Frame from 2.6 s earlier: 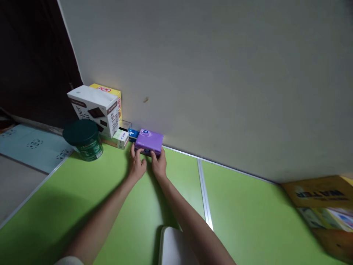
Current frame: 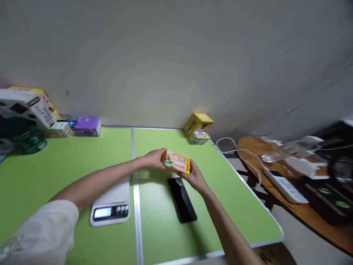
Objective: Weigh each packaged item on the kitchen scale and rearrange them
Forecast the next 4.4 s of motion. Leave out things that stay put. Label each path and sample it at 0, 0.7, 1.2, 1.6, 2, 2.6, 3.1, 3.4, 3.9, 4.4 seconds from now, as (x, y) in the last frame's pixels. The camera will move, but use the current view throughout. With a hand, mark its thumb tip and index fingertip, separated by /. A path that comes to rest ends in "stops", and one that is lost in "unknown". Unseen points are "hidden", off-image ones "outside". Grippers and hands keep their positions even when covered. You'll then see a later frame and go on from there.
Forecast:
orange-yellow soap pack: (177, 162) (113, 176) (115, 177) (115, 177) (102, 162) (64, 141) (62, 138) (61, 138) stops
left hand: (168, 172)/(170, 157) (100, 191)/(108, 168) (93, 196)/(98, 166) (102, 192)/(105, 174) (90, 173)/(92, 154) (65, 155)/(50, 147) (67, 153)/(51, 143) (67, 153)/(51, 143) (74, 159)/(79, 151) (163, 176)/(167, 162)
right hand: (178, 173)/(182, 161) (119, 188)/(124, 166) (128, 188)/(134, 165) (116, 188)/(123, 168) (100, 169)/(110, 156) (62, 143)/(72, 135) (61, 142)/(73, 130) (61, 142)/(72, 131) (79, 159)/(81, 155) (165, 166)/(159, 165)

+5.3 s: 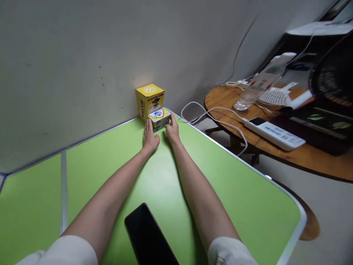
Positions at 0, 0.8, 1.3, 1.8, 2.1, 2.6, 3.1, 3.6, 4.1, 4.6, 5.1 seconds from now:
yellow Safeguard soap box: (159, 116) (94, 198) outside outside outside outside outside outside stops
left hand: (156, 135)/(149, 118) (52, 257)/(70, 208) outside outside outside outside outside outside outside outside/(62, 246) (153, 150)/(148, 138)
right hand: (165, 126)/(168, 112) (109, 229)/(114, 196) outside outside outside outside outside outside outside (79, 212)/(85, 201) (168, 141)/(168, 130)

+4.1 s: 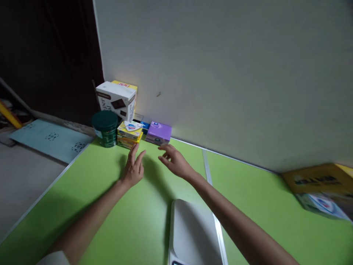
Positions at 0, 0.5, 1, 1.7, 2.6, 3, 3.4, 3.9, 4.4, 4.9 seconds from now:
white and blue Safeguard soap box: (324, 205) (324, 205) (324, 205) (328, 210) (272, 232) (226, 233) (201, 229) (204, 229) (168, 155) (134, 125)
left hand: (140, 163)/(146, 150) (276, 257)/(278, 251) (327, 235)/(318, 214) (331, 233)/(314, 206) (268, 249)/(262, 217) (223, 255)/(216, 223) (187, 250)/(188, 199) (192, 252)/(193, 209) (149, 172)/(143, 148) (141, 153)/(132, 137)
right hand: (159, 156)/(157, 149) (307, 245)/(288, 230) outside (342, 232)/(352, 222) (291, 258)/(280, 228) outside/(237, 230) outside/(216, 216) (212, 255)/(205, 219) (165, 170)/(169, 150) (133, 131)/(136, 123)

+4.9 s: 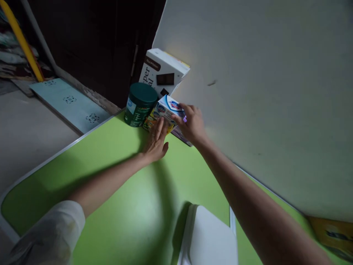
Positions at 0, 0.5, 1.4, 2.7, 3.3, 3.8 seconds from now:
white and blue Safeguard soap box: (170, 108) (170, 109) hidden hidden (164, 104) (164, 104)
tall yellow carton: (333, 237) (333, 237) (333, 237) outside (322, 255) outside
left hand: (167, 142)/(168, 120) (166, 143)/(169, 125) outside outside/(340, 239) outside/(298, 252) outside
right hand: (172, 114)/(175, 106) (170, 113)/(173, 105) outside unknown

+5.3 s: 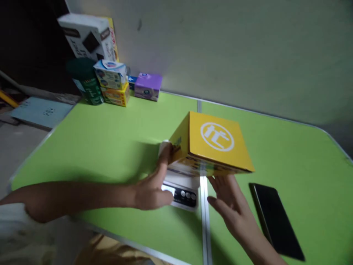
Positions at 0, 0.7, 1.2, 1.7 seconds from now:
tall yellow carton: (205, 147) (117, 102) (91, 91) (93, 90)
left hand: (171, 196)/(170, 140) (108, 129)/(105, 106) (84, 101)/(94, 100) (86, 97)/(91, 96)
right hand: (206, 188)/(216, 157) (124, 148)/(131, 110) (99, 129)/(113, 102) (99, 127)/(114, 103)

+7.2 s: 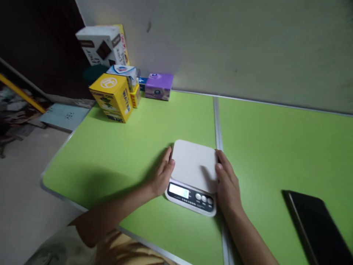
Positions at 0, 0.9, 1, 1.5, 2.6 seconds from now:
tall yellow carton: (113, 97) (111, 103) (110, 110) (115, 141) (219, 151)
left hand: (173, 159)/(172, 146) (113, 125)/(105, 110) (113, 136)/(106, 121) (119, 175)/(113, 154) (173, 181)/(174, 139)
right hand: (214, 161)/(216, 151) (112, 122)/(119, 100) (113, 135)/(120, 109) (126, 184)/(140, 136) (234, 207)/(261, 173)

